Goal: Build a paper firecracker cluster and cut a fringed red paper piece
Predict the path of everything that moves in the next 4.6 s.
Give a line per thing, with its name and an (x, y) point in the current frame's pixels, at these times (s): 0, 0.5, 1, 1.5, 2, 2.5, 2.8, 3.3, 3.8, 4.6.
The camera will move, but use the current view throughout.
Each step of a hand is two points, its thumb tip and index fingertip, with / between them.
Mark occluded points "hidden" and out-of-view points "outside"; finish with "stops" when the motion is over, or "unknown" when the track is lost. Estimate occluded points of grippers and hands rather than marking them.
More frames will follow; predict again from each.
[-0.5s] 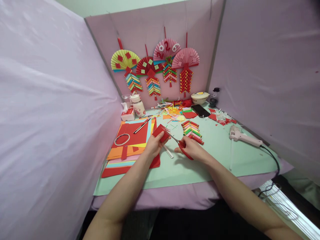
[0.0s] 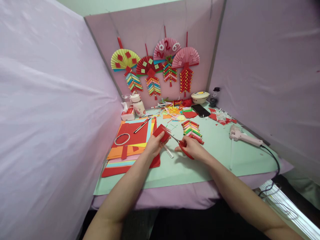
red fringed paper piece: (162, 133) (162, 133) (164, 134) (166, 135) (166, 135) (164, 134) (163, 131) (169, 136) (172, 141) (172, 141)
red-handled scissors: (181, 144) (181, 144) (181, 144) (181, 144) (182, 143) (185, 139) (181, 132) (175, 139) (178, 142) (177, 143)
left hand: (165, 131)/(165, 129) (165, 132)/(166, 130) (167, 133)/(167, 131) (168, 134)/(169, 132) (169, 134)/(169, 132) (167, 132)/(166, 131) (164, 129)/(166, 126) (171, 133)/(173, 130) (172, 137)/(175, 137) (173, 137)/(175, 136)
right hand: (175, 148)/(184, 146) (175, 148)/(184, 146) (175, 147)/(185, 146) (175, 148)/(184, 146) (175, 147)/(184, 146) (181, 146)/(189, 142) (182, 139)/(184, 137) (184, 130)/(183, 130) (194, 111)/(202, 106) (195, 107)/(204, 105)

